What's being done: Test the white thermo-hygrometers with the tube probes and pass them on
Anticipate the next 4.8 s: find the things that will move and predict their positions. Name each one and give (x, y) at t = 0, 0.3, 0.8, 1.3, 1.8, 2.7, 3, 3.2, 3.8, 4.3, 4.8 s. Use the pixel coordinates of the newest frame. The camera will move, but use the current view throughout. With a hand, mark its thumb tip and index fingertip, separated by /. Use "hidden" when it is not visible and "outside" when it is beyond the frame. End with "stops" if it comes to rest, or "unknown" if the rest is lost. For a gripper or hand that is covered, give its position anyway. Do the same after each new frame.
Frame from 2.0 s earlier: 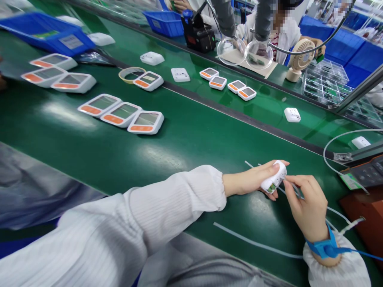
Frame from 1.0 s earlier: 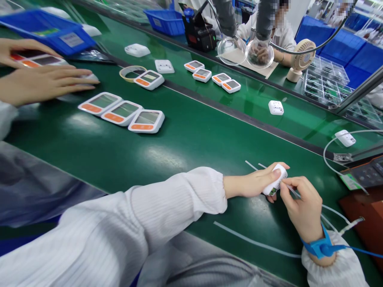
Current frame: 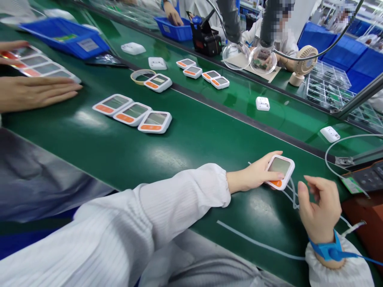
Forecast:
white thermo-hygrometer with orange buttons: (279, 171) (283, 174) (287, 173) (286, 173) (286, 174) (285, 173) (286, 173) (286, 173) (299, 170) (317, 166) (316, 161)
translucent tube probe: (342, 218) (328, 215) (330, 216) (329, 215) (329, 215) (330, 215) (330, 215) (330, 215) (346, 219) (342, 205) (339, 194)
translucent tube probe: hidden hidden hidden hidden hidden hidden hidden hidden hidden (300, 197) (292, 177)
left hand: (287, 175)/(283, 153) (289, 182)/(285, 156) (287, 186)/(287, 159) (287, 185)/(286, 160) (287, 185)/(285, 160) (286, 185)/(286, 160) (287, 185)/(285, 160) (286, 185)/(285, 160) (286, 183)/(287, 159) (276, 178)/(280, 178) (274, 182)/(272, 185)
right hand: (300, 183)/(303, 178) (291, 181)/(304, 163) (290, 183)/(299, 163) (289, 183)/(297, 164) (289, 182)/(297, 164) (289, 182)/(297, 164) (289, 182)/(297, 164) (289, 182)/(297, 163) (308, 177)/(320, 160) (320, 173)/(327, 161) (301, 173)/(301, 160)

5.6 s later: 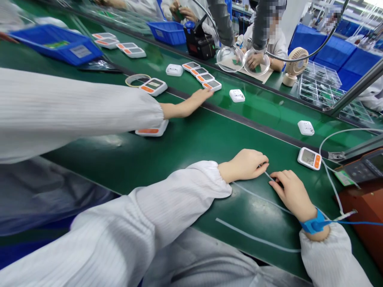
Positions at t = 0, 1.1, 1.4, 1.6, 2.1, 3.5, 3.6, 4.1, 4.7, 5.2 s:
white thermo-hygrometer with orange buttons: (152, 129) (229, 131) (237, 135) (270, 158) (275, 175) (273, 176) (273, 176) (272, 175) (273, 176) (273, 169)
translucent tube probe: (273, 180) (283, 172) (286, 167) (292, 167) (296, 186) (293, 187) (293, 186) (292, 187) (291, 187) (284, 177)
left hand: (266, 165)/(265, 166) (234, 135)/(229, 125) (241, 141)/(240, 135) (260, 134)/(274, 154) (277, 164)/(285, 173) (279, 168)/(284, 178) (279, 168)/(284, 177) (279, 166)/(281, 179) (280, 168)/(280, 179) (282, 166)/(278, 167)
right hand: (271, 180)/(270, 180) (283, 172)/(279, 174) (289, 173)/(281, 162) (295, 173)/(288, 166) (283, 178)/(281, 179) (281, 182)/(281, 188) (281, 183)/(281, 189) (281, 182)/(279, 188) (279, 182)/(278, 188) (285, 183)/(283, 180)

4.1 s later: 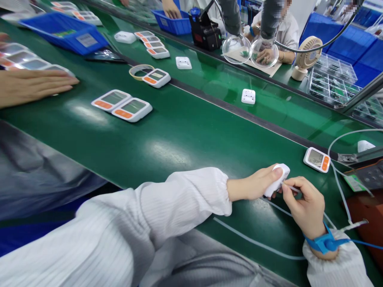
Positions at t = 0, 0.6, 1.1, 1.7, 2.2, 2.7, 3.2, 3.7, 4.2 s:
white thermo-hygrometer with orange buttons: (276, 180) (277, 180) (274, 172) (286, 166) (286, 169) stops
translucent tube probe: (297, 191) (295, 191) (289, 179) (326, 216) stops
left hand: (284, 167)/(285, 181) (285, 170)/(284, 181) (287, 167)/(283, 167) (287, 179)/(282, 150) (286, 181)/(284, 153) (287, 180)/(283, 155) stops
right hand: (284, 184)/(283, 190) (283, 184)/(281, 191) (289, 186)/(288, 183) (292, 177)/(297, 160) (290, 179)/(297, 160) stops

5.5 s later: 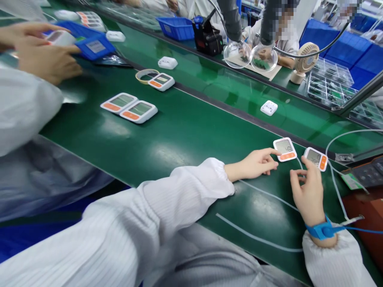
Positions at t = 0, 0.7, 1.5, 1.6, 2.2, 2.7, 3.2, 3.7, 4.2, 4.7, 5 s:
white thermo-hygrometer with orange buttons: (139, 112) (136, 113) (256, 134) (267, 146) (273, 166) (276, 173) stops
translucent tube probe: (276, 197) (271, 174) (263, 192) (271, 179) (289, 177) (289, 181) (295, 191) stops
left hand: (279, 165)/(282, 156) (174, 114)/(160, 104) (257, 141)/(250, 119) (267, 142)/(264, 126) (281, 166)/(288, 156) (285, 171)/(292, 163) (288, 174)/(293, 165) (288, 174)/(293, 165) (290, 174)/(294, 167) stops
right hand: (293, 171)/(297, 158) (284, 188)/(268, 174) (262, 190)/(259, 181) (275, 184)/(270, 177) (290, 181)/(284, 174) (287, 183)/(283, 179) (286, 183)/(286, 187) stops

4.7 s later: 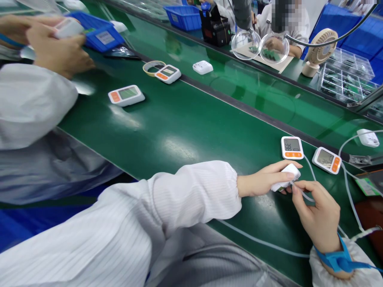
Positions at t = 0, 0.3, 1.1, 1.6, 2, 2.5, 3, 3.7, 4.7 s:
white thermo-hygrometer with orange buttons: (286, 177) (286, 177) (287, 178) (287, 178) (287, 178) (288, 179) (287, 179) (296, 180) (297, 176)
translucent tube probe: (306, 197) (306, 198) (306, 198) (307, 197) (306, 197) (306, 196) (305, 198) (334, 233) hidden
left hand: (301, 177)/(304, 169) (302, 177)/(304, 169) (302, 177)/(305, 170) (302, 176)/(305, 169) (302, 176)/(303, 168) (299, 176)/(302, 168) (294, 173)/(302, 167) (300, 189)/(300, 157) (297, 190)/(297, 158)
right hand: (295, 186)/(293, 189) (295, 187)/(292, 190) (294, 186)/(293, 191) (295, 185)/(294, 190) (295, 185)/(293, 189) (294, 186)/(292, 190) (293, 186)/(291, 188) (300, 184)/(315, 164) (299, 180)/(309, 165)

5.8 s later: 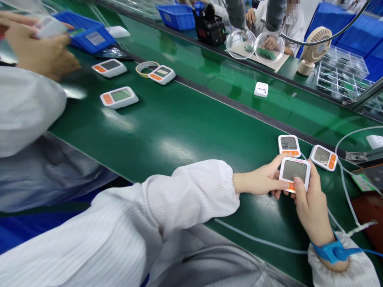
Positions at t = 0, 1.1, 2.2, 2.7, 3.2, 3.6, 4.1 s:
translucent tube probe: (260, 241) (260, 241) (260, 241) (260, 241) (254, 239) (267, 197) (267, 185)
left hand: (296, 189)/(294, 157) (295, 189)/(295, 157) (291, 185)/(297, 173) (289, 186)/(291, 187) (272, 164)/(279, 169) (240, 120)/(246, 118) (144, 95)/(128, 83)
right hand: (296, 178)/(306, 162) (296, 178)/(305, 162) (304, 173)/(313, 162) (296, 176)/(303, 165) (248, 264)/(250, 228) (268, 198)/(263, 199) (271, 195)/(259, 187)

